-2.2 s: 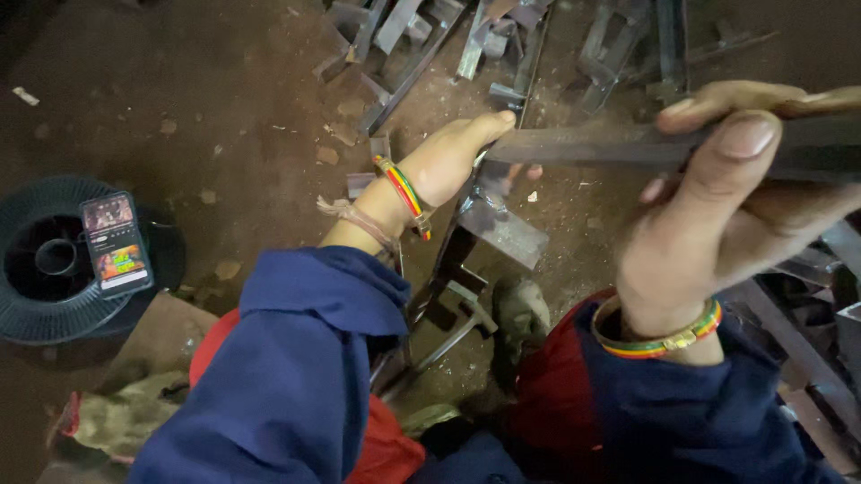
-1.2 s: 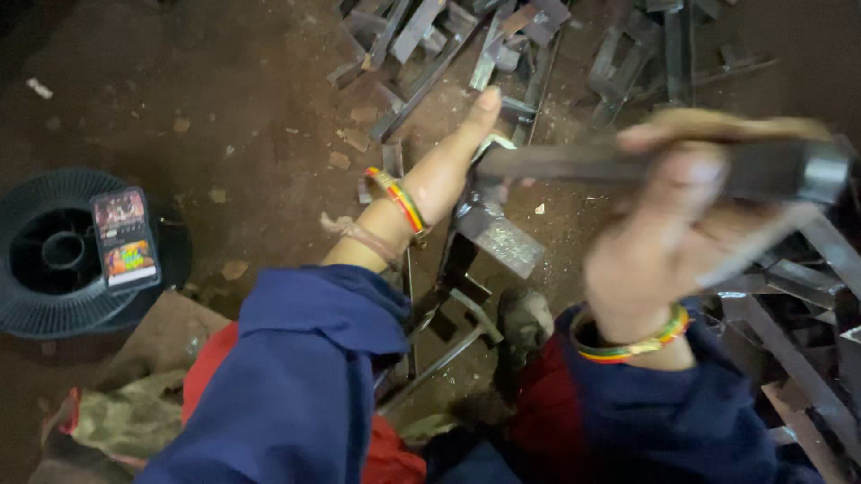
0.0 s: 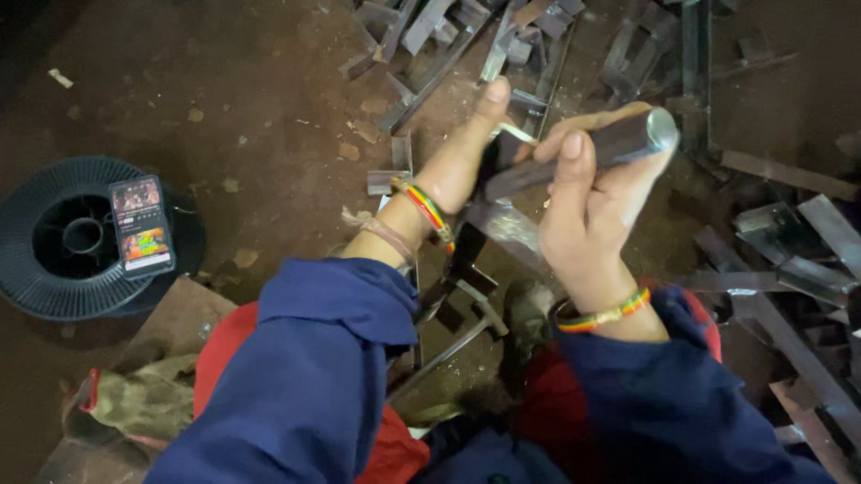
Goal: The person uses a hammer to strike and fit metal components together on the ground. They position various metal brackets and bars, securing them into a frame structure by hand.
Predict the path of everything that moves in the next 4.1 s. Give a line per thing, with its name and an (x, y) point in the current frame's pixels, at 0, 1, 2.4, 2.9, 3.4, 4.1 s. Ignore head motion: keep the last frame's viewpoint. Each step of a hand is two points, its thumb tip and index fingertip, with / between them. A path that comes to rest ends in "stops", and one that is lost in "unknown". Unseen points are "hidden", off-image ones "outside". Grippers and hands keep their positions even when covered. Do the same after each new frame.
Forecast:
steel chisel: (581, 159) (627, 154) (635, 125) (556, 135) (654, 128) (644, 149)
left hand: (481, 92)/(514, 148) (479, 83)/(511, 128) (468, 96)/(484, 126) (467, 96)/(496, 143) (482, 101)/(501, 125) (486, 103)/(496, 150)
right hand: (604, 131)/(635, 118) (673, 161)/(728, 117) (638, 119)/(671, 91) (563, 114)/(597, 96) (661, 124)/(686, 90) (728, 143)/(751, 96)

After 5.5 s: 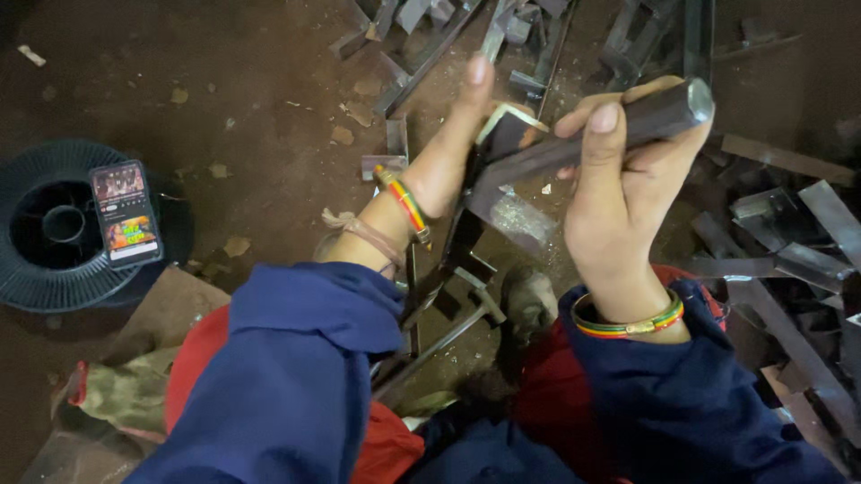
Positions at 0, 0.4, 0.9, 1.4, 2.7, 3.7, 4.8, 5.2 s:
steel chisel: (589, 140) (565, 167) (545, 211) (536, 218) (492, 263) (494, 264) (500, 246) (507, 236)
angle iron bar with welded tabs: (474, 212) (456, 193) (461, 195) (467, 207) (490, 201) (506, 210) (506, 195) (500, 183)
left hand: (468, 75)/(522, 136) (478, 172)/(455, 88) (486, 214)/(451, 110) (507, 225)/(471, 135) (548, 225)/(516, 143) (545, 233)/(522, 152) (551, 223)/(506, 147) (539, 203)/(489, 142)
right hand: (610, 111)/(634, 110) (599, 153)/(610, 134) (593, 212)/(587, 194) (565, 265)/(570, 242) (495, 298)/(495, 301) (491, 291)/(492, 282) (496, 287)/(506, 283) (501, 275)/(524, 278)

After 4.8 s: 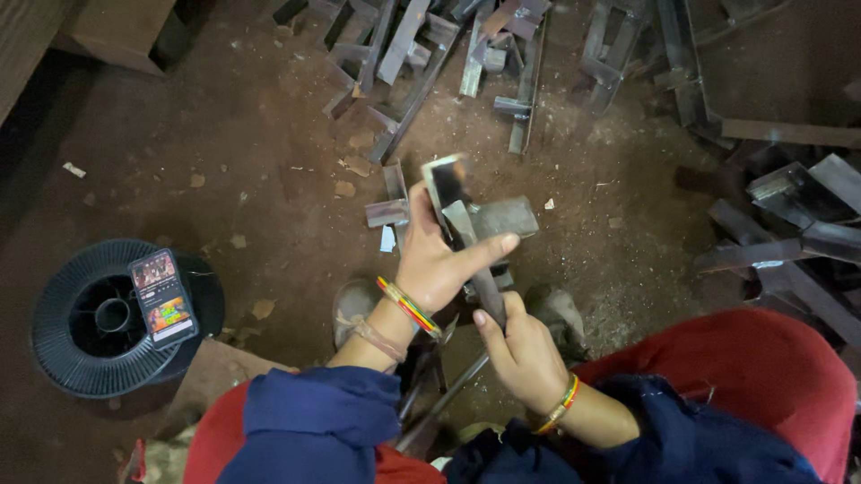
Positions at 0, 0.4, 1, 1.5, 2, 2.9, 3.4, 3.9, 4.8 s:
steel chisel: (479, 272) (483, 261) (541, 244) (559, 204) (514, 214) (575, 200) (525, 220) (589, 233) (573, 217)
left hand: (510, 247)/(459, 181) (498, 228)/(444, 178) (448, 181)/(439, 159) (443, 168)/(461, 167) (447, 165)/(459, 162) (442, 175)/(461, 173) (437, 168)/(462, 165) (450, 172)/(466, 183) (421, 160)/(451, 159)
right hand: (480, 312)/(491, 306) (483, 299)/(508, 299) (564, 279)/(566, 246) (566, 180)/(582, 194) (521, 167)/(548, 188) (632, 177)/(626, 179) (526, 211)/(543, 207) (647, 233)/(641, 209) (655, 190)/(643, 195)

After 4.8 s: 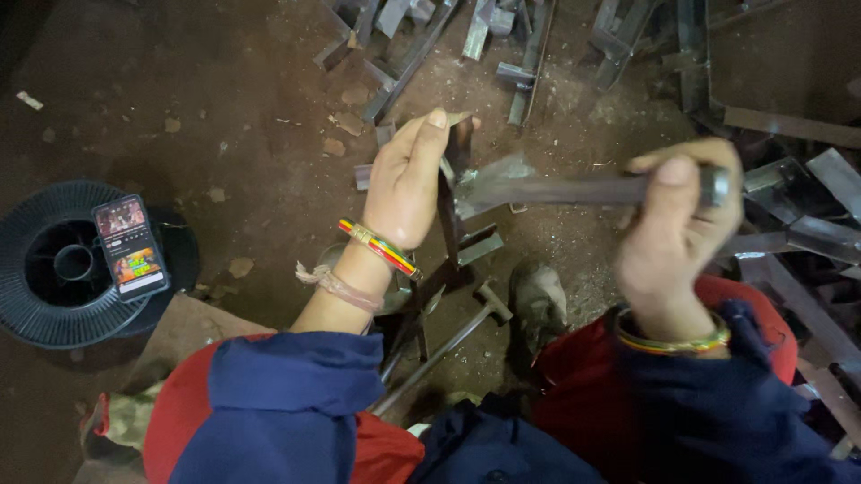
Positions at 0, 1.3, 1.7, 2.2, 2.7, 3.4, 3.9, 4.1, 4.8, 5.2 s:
steel chisel: (589, 191) (555, 182) (567, 177) (615, 184) (562, 184) (561, 193) (645, 193) (568, 181) (611, 207) (556, 179)
angle iron bar with welded tabs: (457, 199) (449, 207) (476, 217) (477, 216) (482, 224) (480, 228) (496, 228) (490, 227) (488, 232) (483, 226)
left hand: (437, 120)/(463, 124) (415, 109)/(457, 135) (462, 120)/(493, 151) (466, 119)/(495, 153) (481, 124)/(513, 159) (474, 127)/(514, 152) (493, 133)/(527, 155) (484, 129)/(523, 154) (483, 130)/(518, 153) (473, 130)/(508, 153)
right hand: (680, 166)/(662, 173) (639, 134)/(603, 167) (694, 117)/(624, 156) (716, 154)/(652, 163) (666, 124)/(622, 161) (664, 135)/(622, 165) (697, 160)/(656, 166) (672, 150)/(634, 165) (729, 180)/(687, 180) (660, 131)/(622, 167)

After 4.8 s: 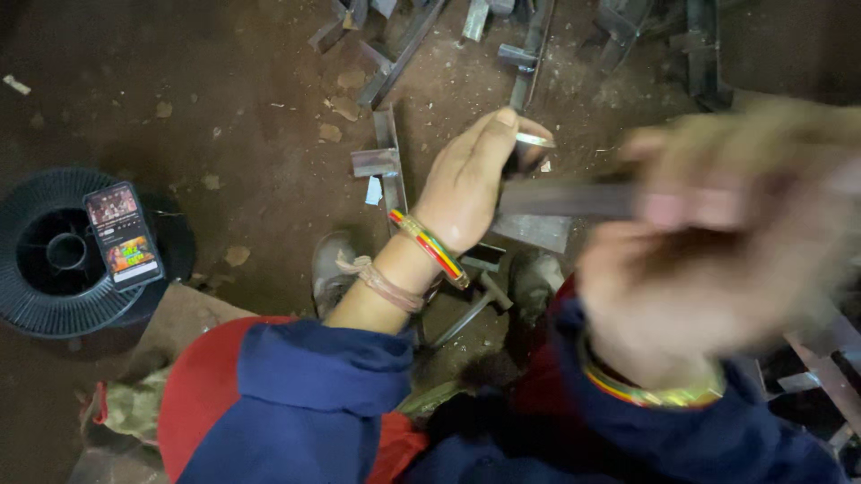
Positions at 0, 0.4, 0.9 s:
steel chisel: (646, 202) (584, 169) (612, 173)
angle iron bar with welded tabs: (503, 222) (498, 216) (478, 204)
left hand: (503, 113)/(538, 138) (493, 112)/(527, 138) (463, 102)/(504, 123)
right hand: (787, 178)/(736, 176) (708, 119)/(658, 158) (755, 88)/(711, 132)

